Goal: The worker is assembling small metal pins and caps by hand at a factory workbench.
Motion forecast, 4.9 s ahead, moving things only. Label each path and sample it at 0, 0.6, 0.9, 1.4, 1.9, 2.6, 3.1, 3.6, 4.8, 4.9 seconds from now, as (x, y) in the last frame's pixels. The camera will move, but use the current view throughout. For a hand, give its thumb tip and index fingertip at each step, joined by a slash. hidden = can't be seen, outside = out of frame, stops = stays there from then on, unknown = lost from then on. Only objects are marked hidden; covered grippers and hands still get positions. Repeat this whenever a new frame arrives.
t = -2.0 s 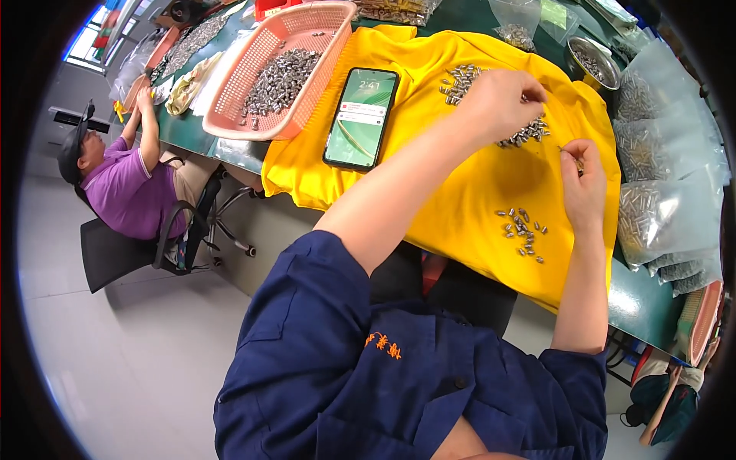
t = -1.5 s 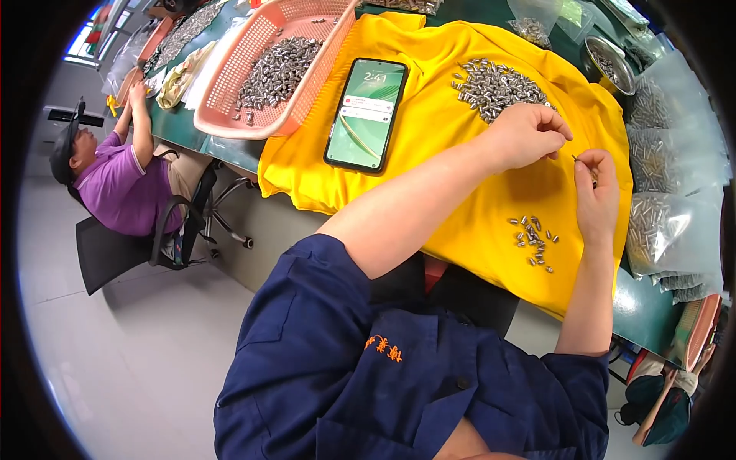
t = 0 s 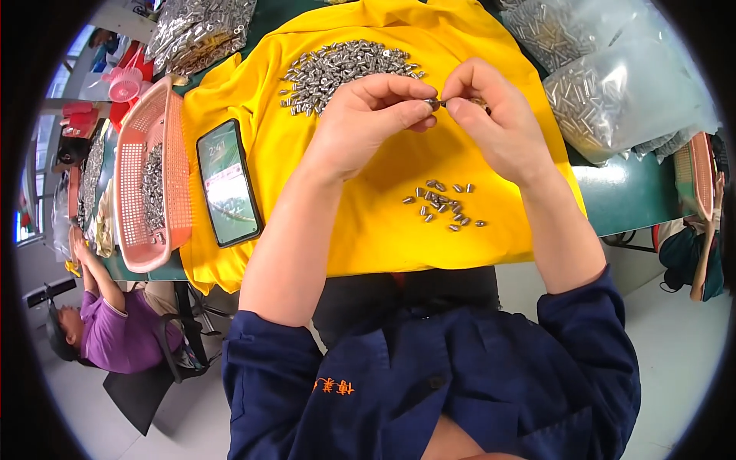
thin pin tool with brass handle: (467, 105) (451, 118) (458, 104) (465, 102) (456, 109) (485, 78) (466, 100) (455, 106) (465, 101) (464, 102)
small silver metal cap: (431, 105) (422, 118) (425, 103) (427, 100) (422, 106) hidden hidden hidden hidden hidden
left hand: (419, 103)/(429, 90) (420, 122)/(418, 112) (411, 103)/(420, 91) (410, 98)/(418, 84) (415, 106)/(417, 97) (403, 86)/(406, 81) (418, 100)/(422, 89) (421, 108)/(424, 98) (414, 99)/(422, 87) (415, 100)/(423, 87)
right hand: (454, 103)/(452, 96) (446, 116)/(446, 109) (445, 107)/(446, 98) (449, 102)/(446, 95) (442, 107)/(442, 100) (470, 74)/(470, 69) (453, 101)/(450, 94) (444, 104)/(446, 100) (452, 103)/(452, 96) (452, 104)/(452, 97)

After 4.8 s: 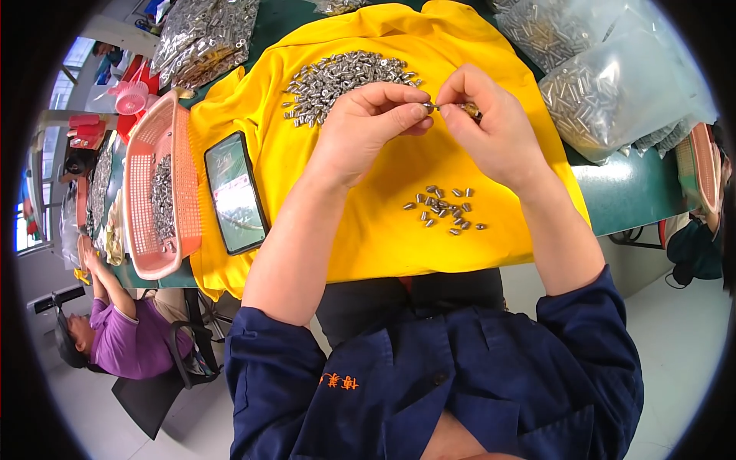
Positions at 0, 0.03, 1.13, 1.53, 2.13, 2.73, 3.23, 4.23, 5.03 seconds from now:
thin pin tool with brass handle: (462, 108) (462, 109) (470, 98) (468, 100) (465, 106) (459, 112) (462, 107) (464, 108) (489, 84)
small silver metal cap: hidden hidden hidden (362, 92) (420, 103) (429, 109) (414, 103) (425, 108) (466, 183)
left hand: (413, 107)/(421, 95) (415, 108)/(422, 96) (380, 99)/(381, 88) (376, 92)/(376, 86) (406, 104)/(415, 92) (416, 109)/(423, 99) (414, 110)/(422, 94) (417, 111)/(421, 98) (425, 116)/(425, 105)
right hand: (450, 111)/(450, 104) (450, 112)/(450, 105) (458, 97)/(458, 90) (455, 100)/(455, 94) (447, 107)/(443, 101) (444, 112)/(444, 105) (447, 109)/(445, 101) (448, 110)/(445, 103) (470, 81)/(468, 79)

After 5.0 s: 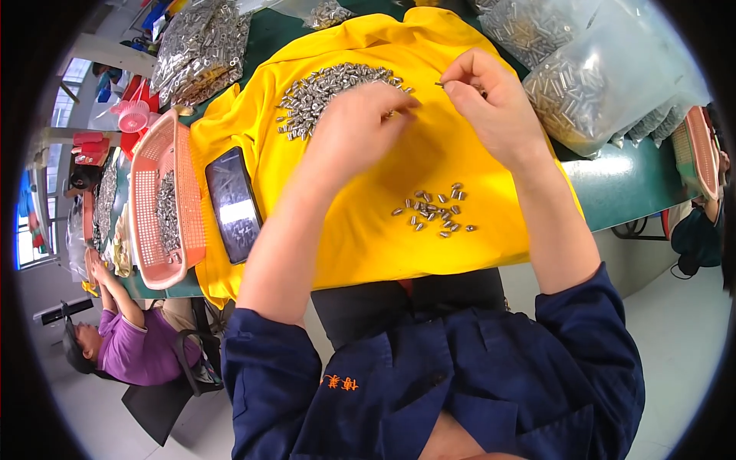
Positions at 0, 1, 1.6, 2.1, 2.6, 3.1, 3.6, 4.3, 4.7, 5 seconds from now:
thin pin tool with brass handle: (467, 87) (443, 116) (446, 104) (443, 111) (445, 114) (441, 115) (445, 114) (440, 119) (476, 78) (474, 79)
small silver metal cap: hidden (412, 121) (404, 114) (398, 108) (409, 117) (410, 118) (408, 118) (409, 125) (449, 162) (474, 187)
left hand: (409, 123)/(409, 112) (402, 120)/(408, 109) (389, 121)/(399, 107) (388, 108)/(396, 96) (396, 116)/(402, 103) (401, 117)/(403, 108) (394, 120)/(401, 107) (402, 124)/(403, 116) (411, 149)/(415, 143) (415, 135)/(422, 124)
right hand: (448, 86)/(446, 84) (429, 119)/(427, 112) (430, 103)/(431, 100) (426, 115)/(424, 109) (427, 116)/(426, 112) (425, 116)/(425, 110) (430, 117)/(428, 108) (424, 122)/(426, 116) (461, 81)/(460, 76) (457, 78)/(457, 73)

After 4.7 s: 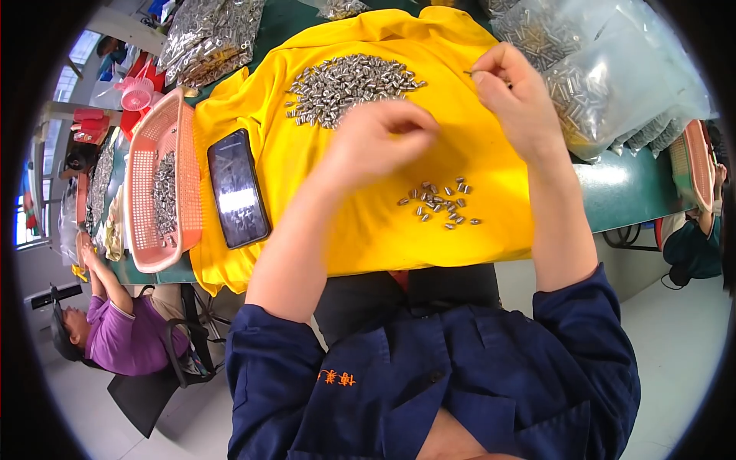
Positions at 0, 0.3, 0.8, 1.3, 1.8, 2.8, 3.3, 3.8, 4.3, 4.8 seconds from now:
thin pin tool with brass handle: (492, 77) (491, 78) (476, 85) (463, 106) (455, 113) (454, 117) (449, 115) (462, 105) (459, 109) (459, 112)
small silver metal cap: (462, 154) (484, 181) stops
left hand: (424, 141)/(428, 135) (428, 127)/(435, 117) (396, 101)/(403, 96) (417, 113)/(421, 100) (421, 114)/(422, 107) (419, 119)/(422, 111) (415, 122)/(419, 109) (408, 113)/(411, 102) (401, 102)/(406, 92) (410, 111)/(413, 100)
right hand: (477, 78)/(476, 74) (475, 75)/(474, 71) (464, 85)/(465, 80) (445, 110)/(444, 106) (440, 114)/(441, 107) (440, 117)/(443, 109) (437, 117)/(439, 113) (450, 105)/(452, 97) (444, 112)/(443, 104) (443, 115)/(443, 108)

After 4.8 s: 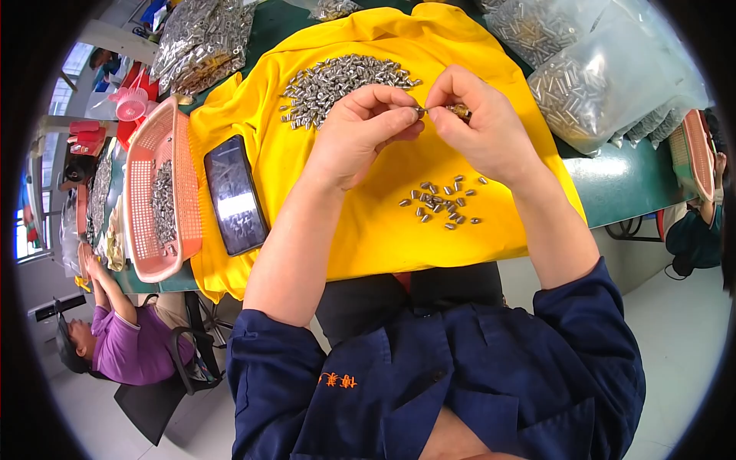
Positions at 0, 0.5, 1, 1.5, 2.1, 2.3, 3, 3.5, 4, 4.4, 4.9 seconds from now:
thin pin tool with brass handle: (453, 110) (449, 111) (476, 82) (464, 99) (450, 112) (447, 111) (447, 114) (454, 109) (446, 119) (445, 116) (502, 95)
small silver metal cap: (419, 112) (451, 150) (477, 184) stops
small silver metal cap: hidden hidden hidden (420, 103) (422, 112) (419, 112) (417, 113) (410, 112) (418, 119) (415, 115) hidden
left hand: (404, 112)/(407, 100) (394, 104)/(395, 96) (406, 104)/(415, 95) (414, 106)/(419, 97) (416, 116)/(416, 105) (414, 116)/(414, 105) (413, 117)/(412, 108) (400, 115)/(403, 102) (411, 122)/(412, 112) (415, 123)/(415, 110) (359, 99)/(362, 89)
right hand: (437, 114)/(437, 107) (438, 107)/(441, 100) (462, 82)/(462, 76) (452, 96)/(450, 91) (436, 115)/(438, 107) (434, 111)/(436, 106) (434, 116)/(437, 109) (441, 113)/(439, 105) (431, 121)/(436, 114) (432, 117)/(435, 105) (480, 88)/(483, 81)

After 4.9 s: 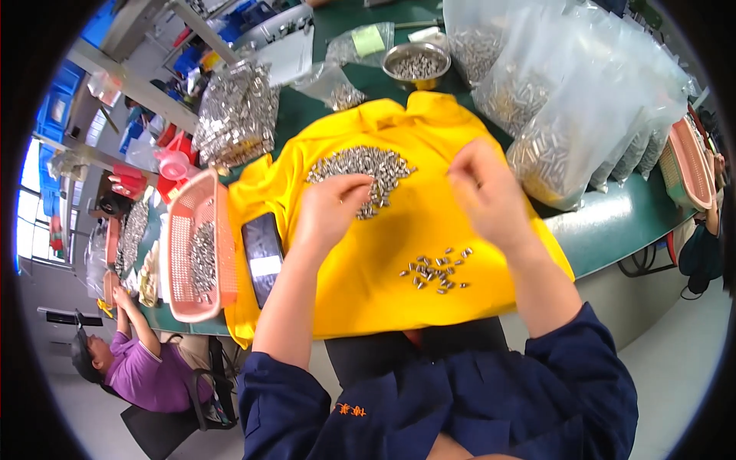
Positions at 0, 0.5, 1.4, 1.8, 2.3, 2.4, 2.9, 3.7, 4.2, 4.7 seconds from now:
thin pin tool with brass handle: (471, 178) (449, 183) (419, 170) (427, 175) (427, 184) (429, 185) (423, 194) (427, 187) (429, 188) (439, 173)
small silver metal cap: hidden hidden hidden (398, 178) (403, 192) (406, 193) (407, 199) (399, 190) (404, 193) hidden
left hand: (364, 189)/(367, 180) (377, 99)/(371, 80) (370, 189)/(371, 181) (386, 184)/(390, 174) (393, 194)/(398, 182) (393, 194)/(400, 183) (400, 198)/(403, 190) (390, 193)/(392, 183) (393, 195)/(398, 186) (396, 206)/(399, 199)
right hand: (453, 176)/(455, 169) (436, 182)/(439, 174) (408, 176)/(408, 169) (412, 181)/(410, 175) (416, 188)/(414, 183) (416, 189)/(414, 184) (415, 196)/(417, 191) (417, 191)/(416, 184) (417, 192)/(416, 186) (427, 175)/(428, 173)

